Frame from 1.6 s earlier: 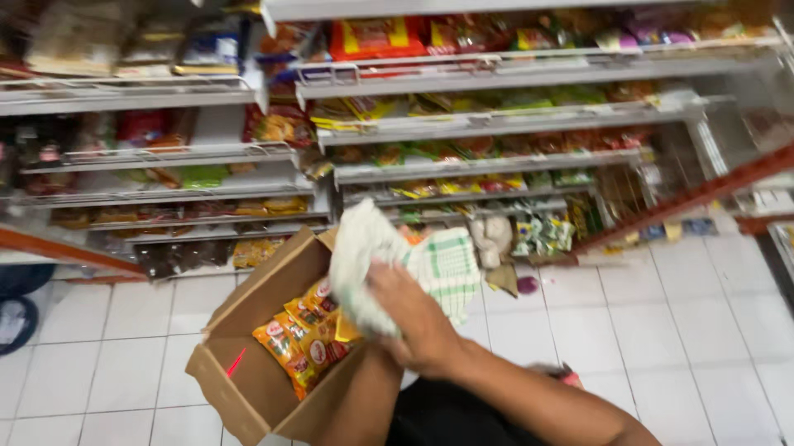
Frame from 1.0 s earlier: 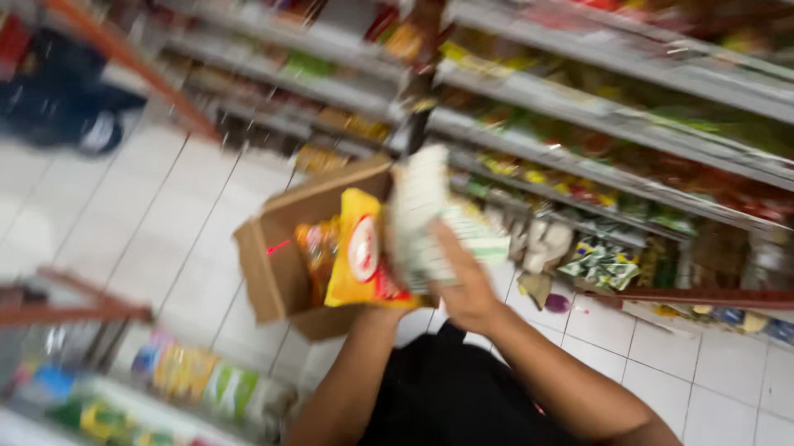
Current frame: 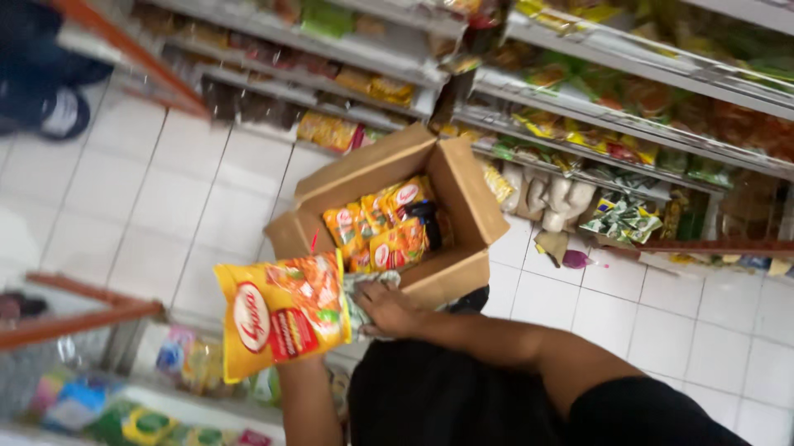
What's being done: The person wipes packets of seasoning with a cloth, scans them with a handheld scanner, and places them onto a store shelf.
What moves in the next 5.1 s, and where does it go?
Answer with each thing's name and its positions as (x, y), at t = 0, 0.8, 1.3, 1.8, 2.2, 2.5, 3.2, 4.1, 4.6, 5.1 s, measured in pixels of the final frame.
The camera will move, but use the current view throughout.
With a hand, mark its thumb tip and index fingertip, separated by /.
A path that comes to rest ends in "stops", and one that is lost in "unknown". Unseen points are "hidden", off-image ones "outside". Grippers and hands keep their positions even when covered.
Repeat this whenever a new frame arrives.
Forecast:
white and green checked cloth: (367, 301) (429, 272) stops
yellow Sasa seasoning packet: (285, 313) (546, 257) (691, 238) (777, 228) outside outside outside outside outside outside
left hand: (265, 292)/(293, 248) (567, 226)/(603, 203) (781, 213)/(775, 200) outside outside outside outside outside outside (643, 253)/(639, 253)
right hand: (365, 332)/(357, 296) (636, 271)/(616, 247) outside outside outside outside outside outside outside outside

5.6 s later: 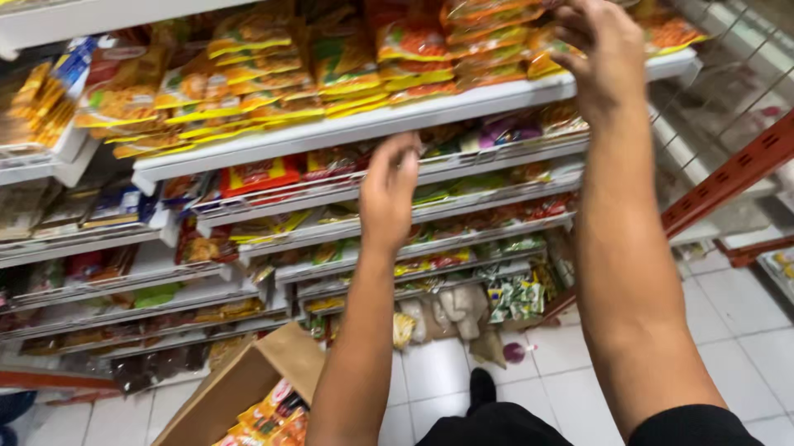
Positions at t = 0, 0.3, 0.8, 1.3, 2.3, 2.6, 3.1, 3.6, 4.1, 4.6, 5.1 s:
red and yellow seasoning packet: (407, 31) (407, 31) (407, 31) (407, 31) (407, 31) (407, 31) (407, 31) (407, 31) (407, 31) (407, 31) outside
left hand: (410, 163)/(413, 147) outside outside outside (506, 4)/outside (505, 10)/outside (507, 2)/outside outside/(487, 0) outside outside outside
right hand: (596, 3)/(577, 7) outside outside outside outside outside outside outside (563, 3)/outside (575, 8)/outside (530, 4)/outside

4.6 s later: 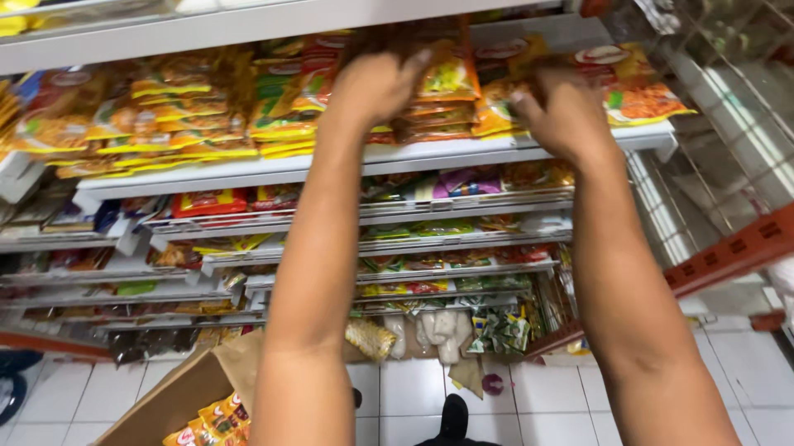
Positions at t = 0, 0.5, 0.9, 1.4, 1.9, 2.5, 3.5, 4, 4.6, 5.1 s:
white and green checked cloth: hidden outside outside outside outside outside outside outside outside (164, 430)
yellow Sasa seasoning packet: hidden outside outside outside outside outside (241, 400) outside outside outside
red and yellow seasoning packet: (319, 77) (371, 79) (383, 77) (383, 72) hidden hidden hidden hidden hidden hidden
left hand: (419, 59)/(396, 66) (379, 70)/(375, 49) (370, 63)/(358, 45) (373, 43)/(361, 22) (306, 354)/(304, 346) outside outside (182, 445)/(162, 432) outside outside
right hand: (515, 99)/(535, 84) (460, 94)/(459, 55) (442, 112)/(445, 63) (458, 92)/(456, 60) (415, 299)/(411, 296) (258, 424)/(263, 419) (253, 418)/(256, 417) (192, 435)/(190, 431) (233, 405)/(238, 398) (225, 396)/(215, 393)

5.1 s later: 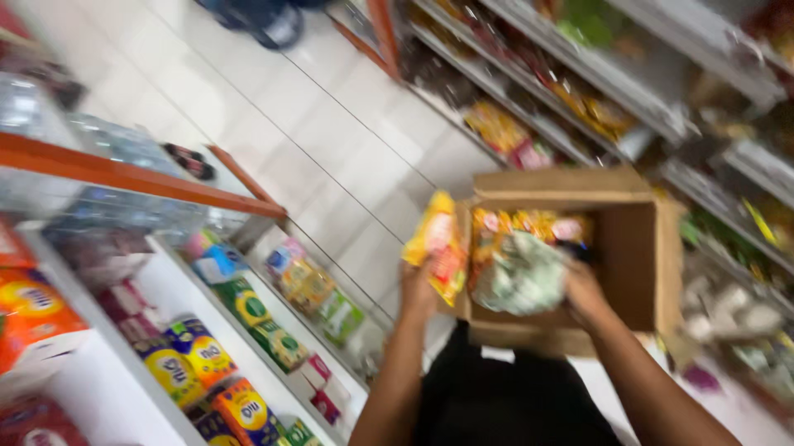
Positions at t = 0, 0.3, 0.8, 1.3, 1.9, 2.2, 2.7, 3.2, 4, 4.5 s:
white and green checked cloth: (521, 273) (598, 337) (624, 413) outside (665, 308) (665, 372) (591, 312) (512, 333) (517, 273) (487, 259)
yellow Sasa seasoning packet: (438, 245) (565, 264) (584, 285) (608, 311) (594, 297) (549, 266) (544, 233) (498, 228) (476, 256) (473, 190)
left hand: (436, 249)/(433, 234) (561, 279)/(577, 266) (550, 342)/(576, 322) (553, 359)/(577, 326) (529, 275)/(588, 258) (459, 222)/(526, 208) (504, 223)/(538, 220) (477, 256)/(502, 240) (459, 240)/(510, 229) (417, 207)/(465, 186)
right hand: (553, 272)/(541, 258) (554, 318)/(575, 279) (576, 382)/(606, 334) (637, 402)/(690, 340) (637, 277)/(644, 230) (657, 315)/(631, 308) (557, 350)/(560, 314) (485, 302)/(509, 248) (504, 266)/(516, 230) (472, 304)/(491, 259)

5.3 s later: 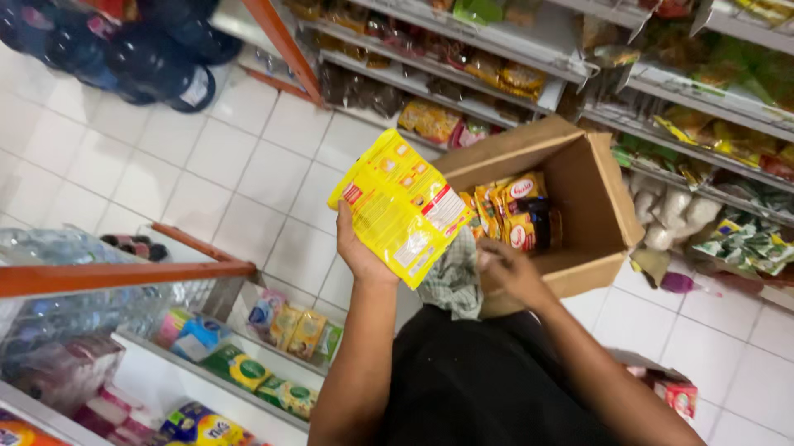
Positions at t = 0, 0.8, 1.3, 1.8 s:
yellow Sasa seasoning packet: (402, 207) (403, 227) (377, 238) (399, 215)
black handheld barcode scanner: (536, 218) (540, 200) (522, 204) (522, 198)
left hand: (339, 205)/(374, 174) (376, 232)/(392, 218) (355, 239)/(371, 228) (372, 220)/(390, 202)
right hand: (478, 267)/(476, 243) (519, 206)/(552, 196) (507, 222)/(522, 227) (516, 223)/(527, 216)

